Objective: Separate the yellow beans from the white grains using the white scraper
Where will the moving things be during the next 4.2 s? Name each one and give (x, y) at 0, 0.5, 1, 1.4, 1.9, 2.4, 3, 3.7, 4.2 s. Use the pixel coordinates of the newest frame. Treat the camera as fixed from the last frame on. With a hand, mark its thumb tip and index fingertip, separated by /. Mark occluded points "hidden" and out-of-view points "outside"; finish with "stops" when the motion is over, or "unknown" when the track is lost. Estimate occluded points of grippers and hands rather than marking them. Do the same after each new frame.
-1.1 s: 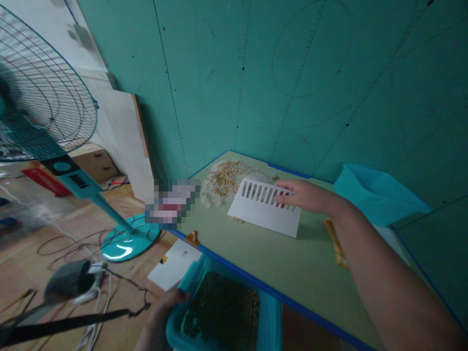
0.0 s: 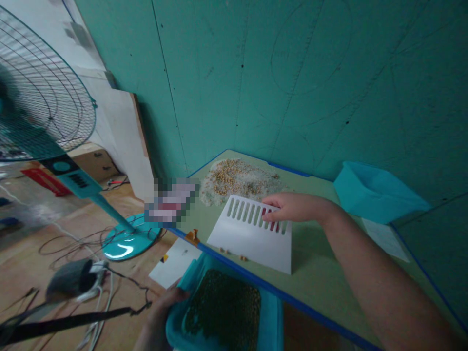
white slotted scraper: (252, 232) (250, 242) (220, 249) (211, 250) (233, 212) (243, 201) (253, 196) (260, 190) (259, 185)
teal tub of green and yellow beans: (224, 308) (229, 311) (229, 311) (217, 317) (227, 311) stops
left hand: (191, 292)/(198, 268) (196, 293)/(205, 274) (198, 292)/(207, 273) (197, 292)/(203, 273) stops
right hand: (263, 221)/(261, 221) (260, 236)/(256, 235) (255, 272)/(245, 268) (222, 279)/(215, 262) (251, 223)/(240, 221) (263, 206)/(252, 203) (278, 196)/(267, 196) (279, 189)/(278, 185) (278, 181)/(280, 182)

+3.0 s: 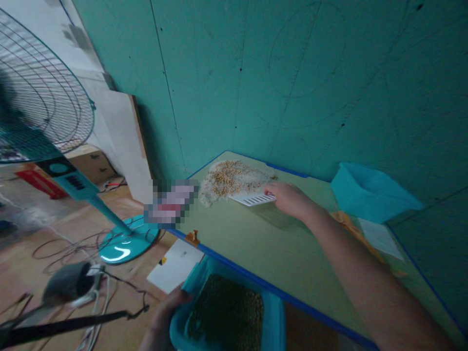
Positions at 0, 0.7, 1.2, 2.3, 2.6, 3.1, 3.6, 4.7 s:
white slotted scraper: (252, 197) (259, 191) (258, 186) (245, 188) (247, 189) (243, 191) (244, 193) (243, 199)
right hand: (277, 197)/(265, 197) (277, 190)/(277, 185) (276, 182)/(278, 183) (264, 184)/(263, 187) (265, 185)/(269, 191) (262, 186)/(265, 193) (262, 188)/(267, 195) (261, 192)/(268, 199)

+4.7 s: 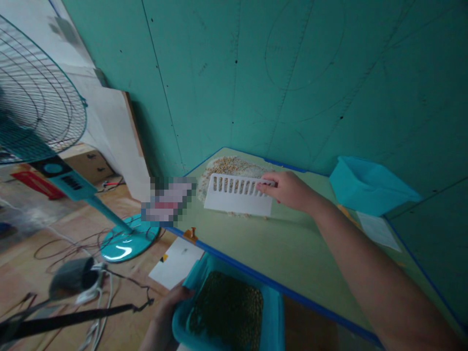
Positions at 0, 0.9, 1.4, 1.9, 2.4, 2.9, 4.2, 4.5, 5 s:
white slotted scraper: (240, 195) (257, 184) (265, 175) (264, 178) (253, 193) (244, 189) (248, 197) (247, 199) (245, 201)
pile of yellow beans and white grains: (229, 172) (228, 184) (228, 184) (228, 184) (223, 177) (231, 173) stops
left hand: (196, 290)/(205, 269) (197, 291)/(203, 265) (198, 291)/(204, 270) (195, 301)/(200, 269) (200, 292)/(204, 269) (196, 289)/(202, 266) (197, 289)/(200, 280) (197, 289)/(199, 282) (199, 288)/(204, 267)
right hand: (258, 188)/(265, 194) (279, 177)/(277, 181) (285, 171)/(287, 177) (280, 173)/(283, 179) (273, 184)/(274, 188) (269, 182)/(270, 187) (266, 187)/(267, 192) (265, 189)/(267, 194) (264, 191)/(266, 195)

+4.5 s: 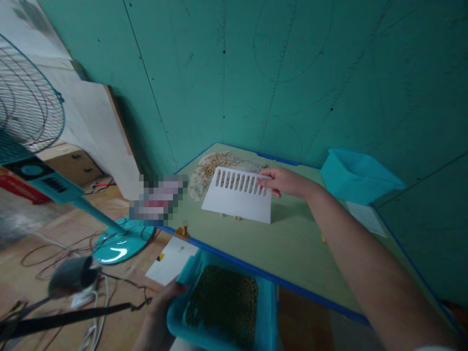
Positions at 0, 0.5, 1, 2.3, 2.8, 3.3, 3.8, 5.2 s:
white slotted scraper: (238, 194) (237, 196) (236, 201) (244, 212) (257, 189) (246, 190) (242, 192) (240, 191)
teal tub of green and yellow beans: (223, 303) (223, 303) (223, 303) (225, 302) (223, 295) (222, 293) (218, 292) (214, 294)
pile of yellow beans and white grains: (218, 167) (218, 167) (218, 167) (218, 167) (218, 167) (207, 169) stops
left hand: (190, 286)/(192, 279) (192, 285)/(198, 264) (191, 285)/(198, 266) (190, 289)/(195, 263) (187, 285)/(193, 274) (185, 283)/(192, 266) (183, 284)/(188, 262) (179, 287)/(186, 267)
right hand: (256, 183)/(259, 189) (255, 185)/(258, 190) (253, 188)/(257, 192) (263, 207)/(261, 210) (275, 184)/(274, 189) (263, 183)/(263, 189) (259, 184)/(262, 191) (257, 184)/(261, 190)

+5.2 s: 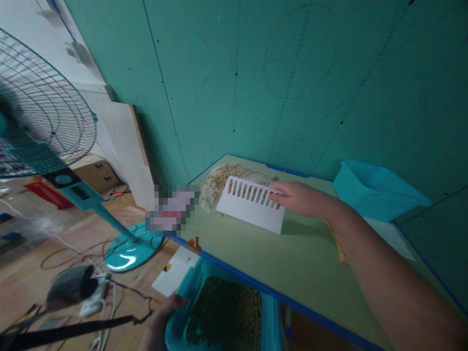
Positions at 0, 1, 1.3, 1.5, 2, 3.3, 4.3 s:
white slotted scraper: (252, 204) (254, 203) (253, 203) (252, 204) (251, 208) (246, 242) (265, 203)
teal tub of green and yellow beans: (224, 312) (225, 317) (225, 317) (224, 316) (224, 318) (245, 332) (241, 330)
left hand: (190, 301)/(196, 280) (190, 303)/(197, 279) (190, 302)/(199, 281) (190, 302)/(199, 285) (191, 300)/(198, 282) (207, 305)/(216, 277) (202, 304)/(210, 284)
right hand: (270, 198)/(273, 204) (271, 196)/(272, 202) (270, 196)/(273, 202) (270, 197)/(272, 203) (269, 201)/(272, 207) (271, 237)/(270, 239) (281, 198)/(280, 198)

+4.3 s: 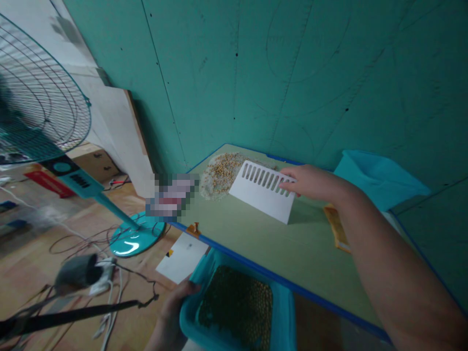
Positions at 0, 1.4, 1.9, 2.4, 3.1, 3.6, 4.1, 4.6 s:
white slotted scraper: (263, 191) (253, 185) (250, 188) (250, 192) (250, 219) (247, 231) (255, 209) (229, 228)
pile of yellow beans and white grains: (224, 174) (227, 172) (229, 171) (233, 169) (240, 175) stops
right hand: (280, 185)/(278, 186) (273, 180)/(272, 181) (270, 182)/(270, 184) (271, 188)/(271, 190) (275, 213)/(275, 216) (272, 230)/(269, 233) (277, 209)/(278, 213) (263, 236)/(256, 239)

